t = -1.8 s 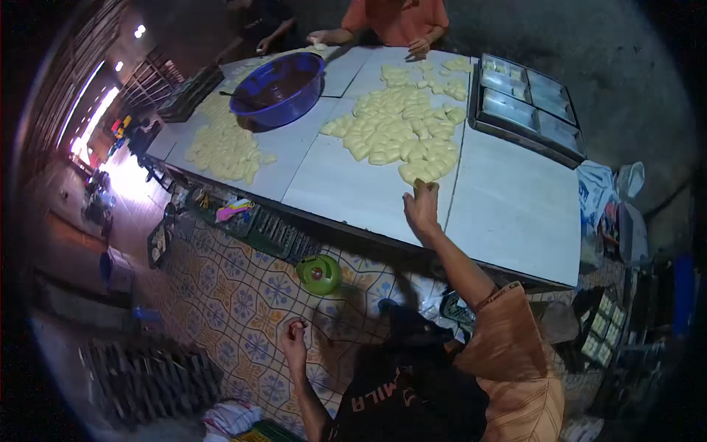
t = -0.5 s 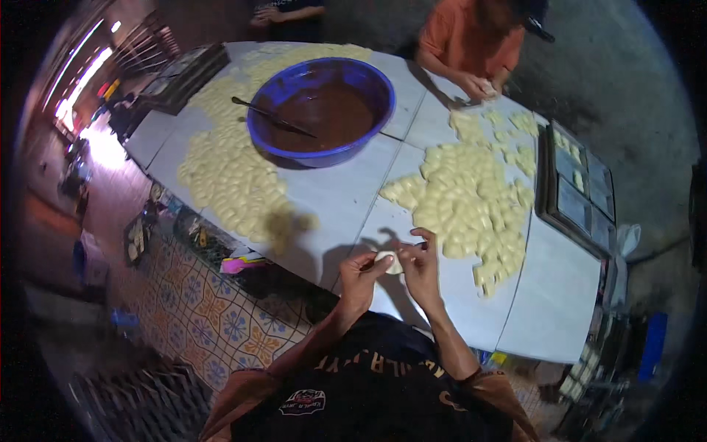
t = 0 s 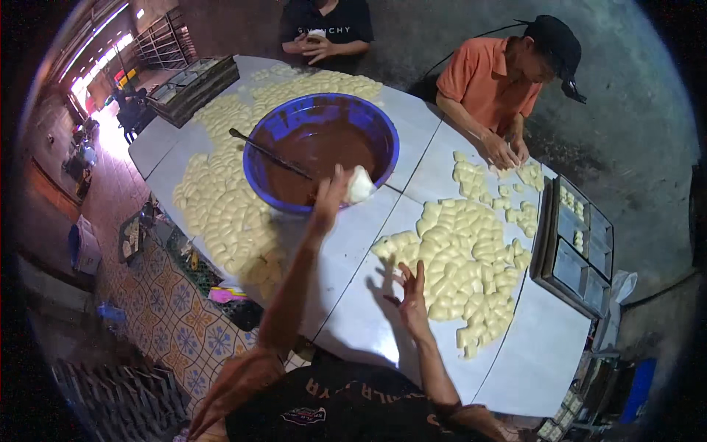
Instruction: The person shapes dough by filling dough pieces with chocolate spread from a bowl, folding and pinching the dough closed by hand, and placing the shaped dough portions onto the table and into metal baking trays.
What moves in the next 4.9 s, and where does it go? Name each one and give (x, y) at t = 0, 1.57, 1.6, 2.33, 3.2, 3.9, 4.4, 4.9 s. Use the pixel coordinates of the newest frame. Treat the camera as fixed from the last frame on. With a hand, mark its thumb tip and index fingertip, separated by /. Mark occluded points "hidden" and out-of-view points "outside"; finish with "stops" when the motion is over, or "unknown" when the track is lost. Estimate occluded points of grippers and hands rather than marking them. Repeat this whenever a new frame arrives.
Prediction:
dough piece: (357, 185) (395, 364) (391, 361) (411, 356) stops
dough piece: hidden (475, 354) (475, 354) (450, 379) (365, 183) (398, 299) (413, 344) (417, 352)
left hand: (334, 167)/(357, 171) (402, 344)/(405, 338) (399, 342)/(403, 336) (409, 349)/(415, 337) (355, 164)/(362, 176) (389, 286)/(395, 279) (408, 336)/(408, 333) (396, 342)/(412, 327)
right hand: (411, 302)/(423, 255) (406, 354)/(413, 334) (399, 358)/(405, 335) (444, 379)/(449, 364) (428, 303)/(429, 269) (406, 302)/(397, 298) (417, 342)/(414, 333) (412, 354)/(414, 334)

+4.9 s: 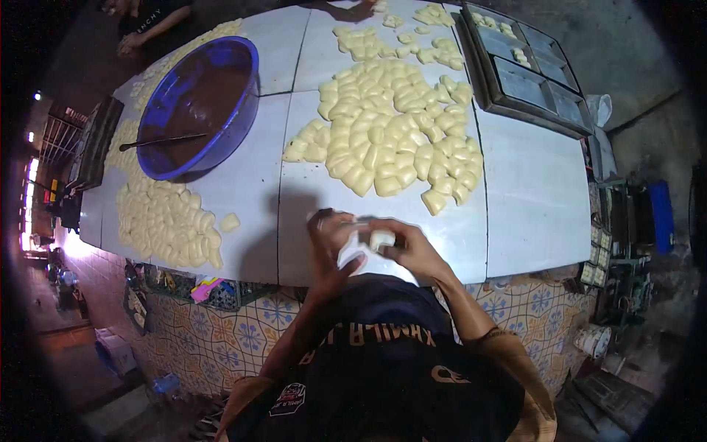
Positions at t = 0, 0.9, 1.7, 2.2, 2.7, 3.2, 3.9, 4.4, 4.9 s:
dough piece: (434, 201) (374, 231) (221, 98) (318, 158) (373, 219) (379, 252) (384, 223) hidden hidden
dough piece: hidden hidden hidden hidden (440, 188) (440, 188) (442, 187) (369, 227) (328, 216)
left hand: (354, 239)/(354, 213) (356, 223)/(359, 209) (207, 87)/(226, 101) (253, 123)/(313, 138) (362, 226)/(365, 210) (373, 244)/(359, 212) (379, 226)/(378, 202) (339, 227)/(347, 205) (321, 208)/(343, 201)
right hand: (381, 245)/(370, 221) (376, 238)/(376, 221) (341, 176)/(334, 134) (343, 166)/(331, 156) (383, 208)/(380, 199) (378, 241)/(372, 216) (431, 200)/(438, 187) (371, 252)/(373, 228) (336, 219)/(333, 177)

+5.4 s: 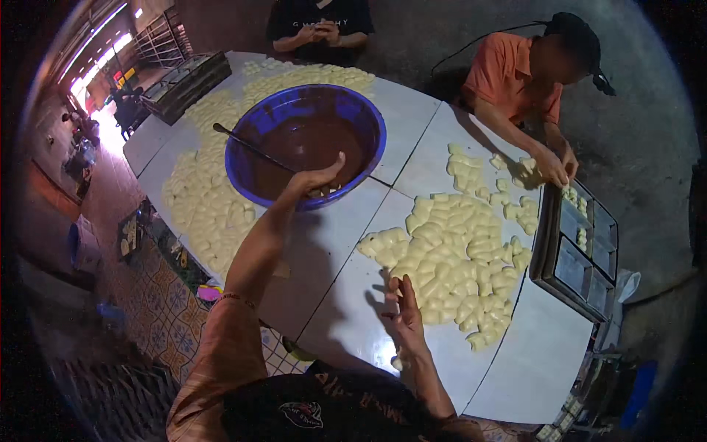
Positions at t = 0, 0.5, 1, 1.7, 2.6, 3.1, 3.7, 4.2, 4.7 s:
dough piece: (324, 190) (395, 298) (419, 363) (427, 371) hidden hidden hidden hidden hidden
dough piece: hidden (479, 340) (479, 340) (479, 340) (403, 334) (346, 161) (392, 289) (406, 341) (418, 362)
left hand: (342, 151)/(336, 177) (372, 267)/(387, 276) (409, 347)/(409, 344) (401, 343)/(405, 330) (398, 332)/(407, 328) (353, 135)/(348, 161) (380, 262)/(397, 270) (404, 338)/(406, 338) (405, 361)/(418, 348)
right hand: (394, 314)/(409, 272) (400, 305)/(397, 295) (408, 359)/(413, 345) (427, 372)/(440, 351) (395, 337)/(393, 314) (427, 311)/(430, 272) (406, 297)/(402, 288) (413, 351)/(415, 337) (417, 366)/(421, 346)

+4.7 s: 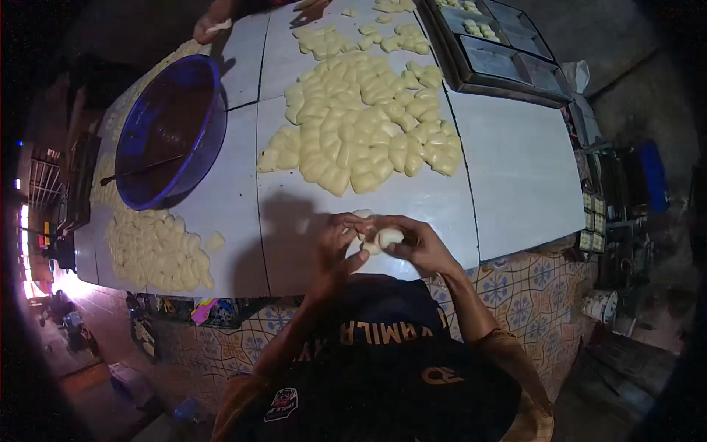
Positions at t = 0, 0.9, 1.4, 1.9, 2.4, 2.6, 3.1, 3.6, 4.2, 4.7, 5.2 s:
dough piece: hidden (370, 221) (312, 214) (181, 169) (285, 165) (306, 187) (349, 228) (384, 203) (386, 210) stops
dough piece: hidden hidden hidden hidden hidden hidden hidden (443, 162) (448, 159) (384, 228) (332, 215)
left hand: (364, 245)/(362, 221) (328, 218)/(331, 210) (307, 209)/(316, 196) (171, 125)/(183, 146) (219, 150)/(288, 144) (266, 174)/(302, 176) (342, 215)/(342, 217) (333, 220)/(330, 200) (319, 207)/(322, 201) (354, 227)/(364, 217) (316, 207)/(334, 197)
right hand: (387, 241)/(376, 219) (373, 234)/(375, 213) (298, 228)/(292, 196) (284, 197)/(286, 160) (315, 167)/(304, 171) (321, 200)/(313, 184) (353, 224)/(346, 216) (392, 218)/(379, 199) (440, 166)/(449, 154) (389, 252)/(394, 224) (315, 228)/(308, 202)

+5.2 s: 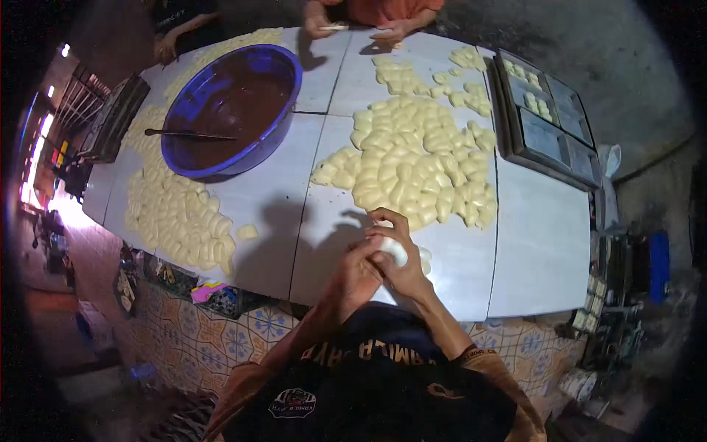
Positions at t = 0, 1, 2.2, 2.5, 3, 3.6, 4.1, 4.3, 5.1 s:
dough piece: (390, 248) (356, 182) (441, 285) stops
dough piece: hidden hidden hidden (484, 219) (480, 217) (472, 298) (363, 258) (370, 253) (385, 214)
small dough piece: hidden hidden hidden hidden hidden hidden (517, 260) (496, 250) (496, 250)
left hand: (370, 235)/(385, 231) (285, 141)/(346, 155) (407, 276)/(414, 257) (379, 245)/(379, 227) (379, 237)/(381, 227) (437, 304)/(452, 260) (354, 228)/(370, 246) (366, 228)/(379, 216) (305, 204)/(381, 199)
right hand: (370, 255)/(365, 229) (376, 198)/(364, 192) (433, 296)/(440, 260) (436, 287)/(444, 255) (477, 225)/(480, 214) (469, 311)/(475, 304) (514, 271)/(517, 265) (439, 264)/(444, 245) (383, 234)/(368, 195)

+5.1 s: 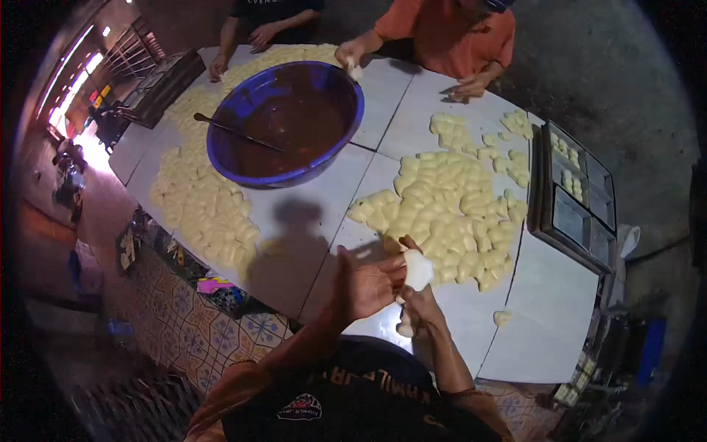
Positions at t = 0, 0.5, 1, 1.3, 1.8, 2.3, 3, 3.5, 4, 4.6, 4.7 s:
dough piece: (416, 270) (309, 164) (391, 246) (409, 276) (421, 307) (441, 330) hidden hidden hidden (439, 309) (439, 309)
small dough piece: (503, 318) (503, 318) (503, 318) (503, 318) (503, 318) (503, 318) (425, 297) (412, 281) (406, 213) (329, 142) (349, 152)
left hand: (345, 242)/(415, 253) (314, 119)/(318, 149) (362, 213)/(395, 228) (402, 282)/(406, 265) (421, 307)/(417, 304) (410, 302)/(417, 285) (424, 297)/(427, 283) (401, 269)/(411, 268) (349, 181)/(402, 196) (334, 98)/(339, 128) (331, 105)/(354, 137)
right hand: (411, 289)/(403, 245) (414, 262)/(415, 229) (404, 251)/(402, 244) (413, 285)/(420, 272) (428, 306)/(439, 285) (444, 334)/(446, 320) (433, 296)/(434, 283) (421, 297)/(448, 241) (427, 258)/(442, 226) (396, 259)/(413, 230) (402, 252)/(415, 228)

